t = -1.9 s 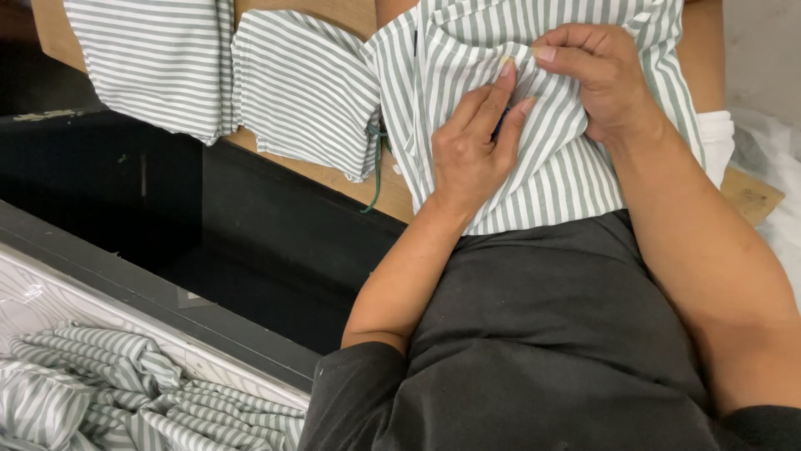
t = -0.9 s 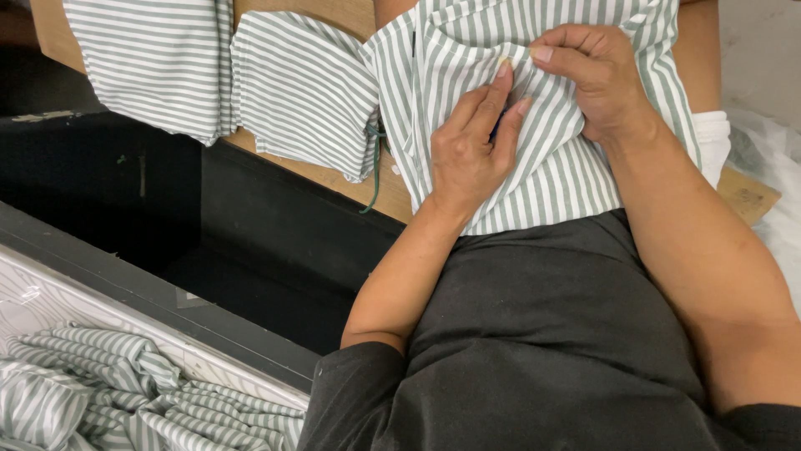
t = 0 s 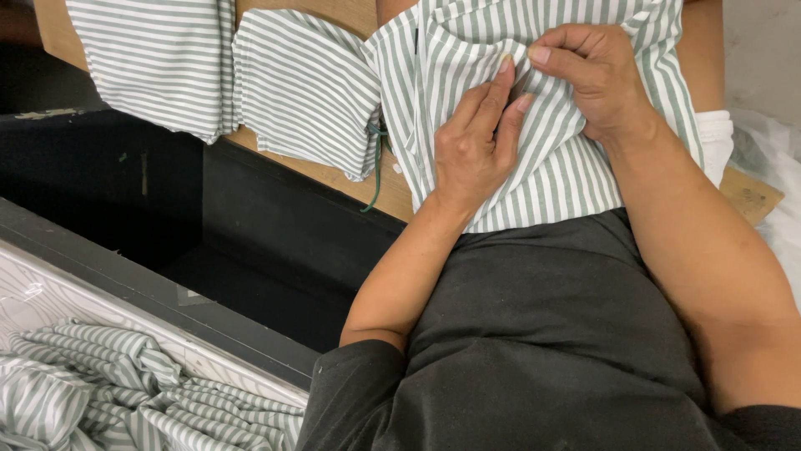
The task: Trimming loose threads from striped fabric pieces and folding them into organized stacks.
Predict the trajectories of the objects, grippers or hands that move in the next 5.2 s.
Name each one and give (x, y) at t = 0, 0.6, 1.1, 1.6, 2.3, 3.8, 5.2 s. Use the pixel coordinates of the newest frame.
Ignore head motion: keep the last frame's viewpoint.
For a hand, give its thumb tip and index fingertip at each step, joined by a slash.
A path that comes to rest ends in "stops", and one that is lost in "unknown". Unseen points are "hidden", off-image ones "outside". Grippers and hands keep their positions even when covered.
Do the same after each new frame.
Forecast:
green and white striped garment: (544, 119) (545, 119) (544, 119) (544, 119) (538, 119) (539, 112) (537, 88)
blue thread snips: (497, 127) (498, 123) (497, 123) (497, 125) (463, 126) (467, 142) (433, 122)
left hand: (526, 101)/(510, 64) (526, 102)/(508, 68) (524, 99)/(504, 62) (526, 102)/(508, 68) (492, 103)/(471, 72) (495, 120)/(488, 117) (460, 127)/(442, 124)
right hand: (531, 51)/(529, 53) (534, 46)/(531, 54) (532, 48)/(526, 53) (534, 48)/(531, 52) (529, 52)/(529, 63) (522, 70)/(520, 80) (482, 139)/(486, 120)

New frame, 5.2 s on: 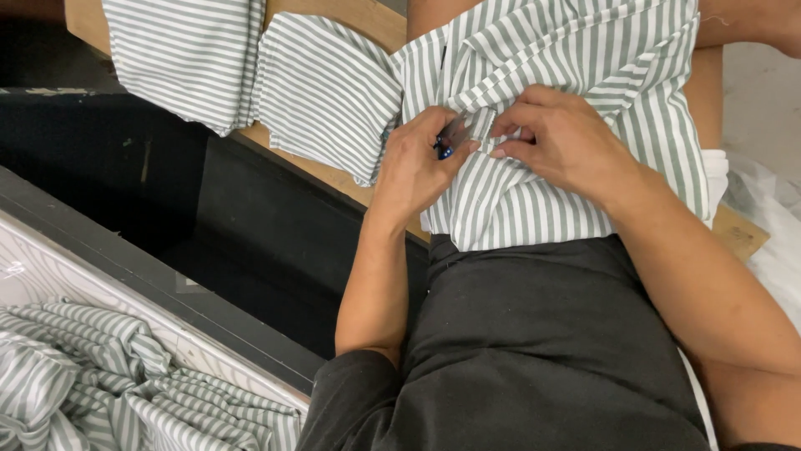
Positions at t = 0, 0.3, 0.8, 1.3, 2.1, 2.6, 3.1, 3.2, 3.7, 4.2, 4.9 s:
green and white striped garment: (551, 113) (550, 114) (549, 120) (551, 120) (550, 123) (550, 124) (545, 123) stops
blue thread snips: (451, 135) (445, 133) (458, 138) (456, 137) hidden hidden (467, 149) stops
left hand: (475, 142)/(458, 137) (471, 140)/(456, 129) (471, 148)/(460, 131) (475, 150)/(463, 131) (467, 172)/(478, 142) (469, 166)/(479, 143) (485, 154)/(473, 132) stops
right hand: (493, 156)/(498, 139) (493, 146)/(494, 142) (497, 142)/(502, 142) (504, 135)/(510, 137) (503, 131)/(508, 137) (503, 132)/(505, 137) (525, 138)/(527, 124) (507, 154)/(506, 147) (497, 151)/(495, 146) (515, 141)/(515, 137) (488, 159)/(500, 156)

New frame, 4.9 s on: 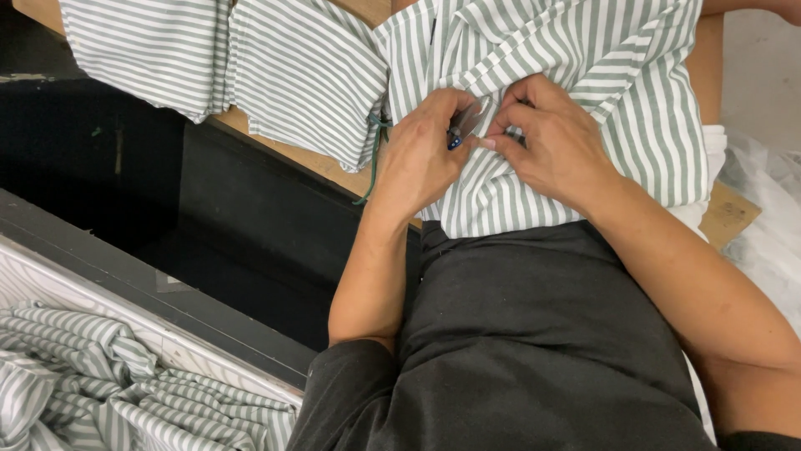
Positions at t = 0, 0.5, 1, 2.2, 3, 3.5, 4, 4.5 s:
green and white striped garment: (543, 106) (528, 111) (529, 110) (548, 114) (548, 116) (557, 96) (580, 90) (557, 104)
blue thread snips: (461, 128) (460, 126) (462, 129) (491, 151) (463, 128) (444, 112) (391, 40) (431, 93)
left hand: (476, 137)/(472, 111) (475, 138)/(472, 111) (481, 140)/(476, 108) (514, 157)/(505, 119) (513, 154)/(512, 128) (444, 128)/(468, 74) (421, 7)/outside (455, 91)/(423, 38)
right hand: (482, 140)/(495, 137) (506, 129)/(510, 128) (525, 114)/(530, 124) (545, 90)/(548, 95) (548, 93)/(550, 97) (642, 84)/(584, 77) outside (690, 20)/(721, 4)

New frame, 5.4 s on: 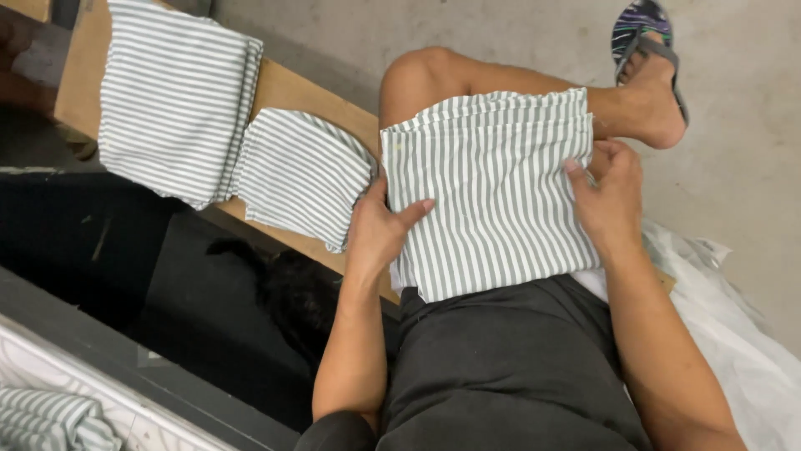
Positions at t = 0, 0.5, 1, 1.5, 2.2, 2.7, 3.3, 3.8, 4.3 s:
green and white striped garment: (491, 194) (467, 193) (294, 144) (183, 112) stops
blue thread snips: hidden hidden hidden hidden hidden (278, 178) (275, 189) (273, 195) (239, 202)
bundle of striped garments: (303, 173) (303, 173) (303, 173) (303, 173) (320, 193) (328, 177) (321, 167) (445, 160) (683, 146)
green cord: (355, 249) (355, 249) (355, 249) (355, 249) (310, 217) (375, 259) (342, 188) (269, 169) (269, 169)
left hand: (442, 206)/(397, 182) (412, 206)/(396, 151) unknown
right hand: (574, 160)/(599, 152) (602, 159)/(606, 139) (565, 163)/(564, 151) (546, 171)/(548, 153) (549, 191)/(552, 175) (312, 197)/(303, 165) (332, 143)/(332, 139) unknown

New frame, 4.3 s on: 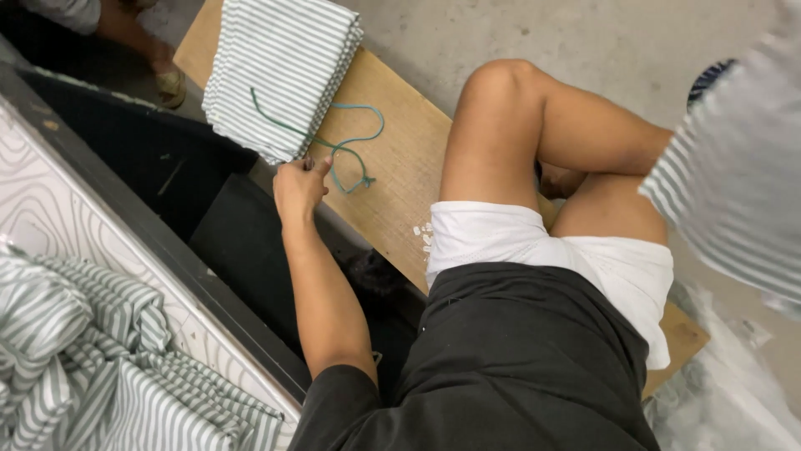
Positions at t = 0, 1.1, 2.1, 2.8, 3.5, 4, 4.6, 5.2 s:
blue thread snips: (307, 164) (389, 191) hidden (433, 145) (455, 163) (471, 176) (491, 190) (466, 195)
bundle of striped garments: (738, 175) (520, 185) (540, 182) (504, 181) (508, 179) (512, 181) stops
left hand: (328, 163)/(318, 171) (410, 157)/(407, 169) (572, 115)/(571, 84) (441, 149)/(442, 136) (453, 141)/(474, 133) (488, 172)/(475, 142) (512, 180)/(500, 152) (460, 179)/(471, 181)
right hand: (731, 209)/(717, 199) (655, 218)/(662, 208) (611, 144)/(640, 148) (516, 174)/(524, 150) (501, 171)/(509, 141) (509, 148)/(514, 148) (527, 155)/(525, 145) (542, 182)/(536, 198)

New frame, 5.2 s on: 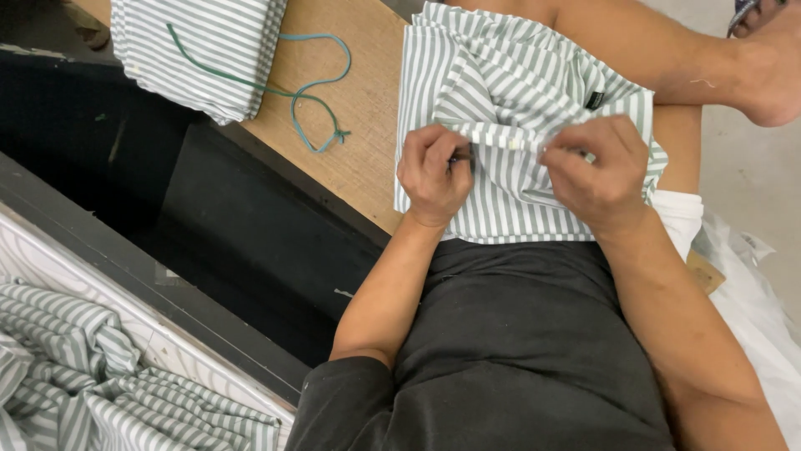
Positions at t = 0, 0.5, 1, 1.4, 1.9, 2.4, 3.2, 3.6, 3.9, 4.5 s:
right hand: (552, 135)/(544, 155) (537, 148)/(542, 170) (520, 157)/(529, 148) (524, 143)/(521, 141) (523, 139)/(522, 146) (526, 136)/(526, 145) (526, 136)/(530, 143) (527, 136)/(519, 146) (528, 138)/(521, 148) (525, 140)/(525, 133)

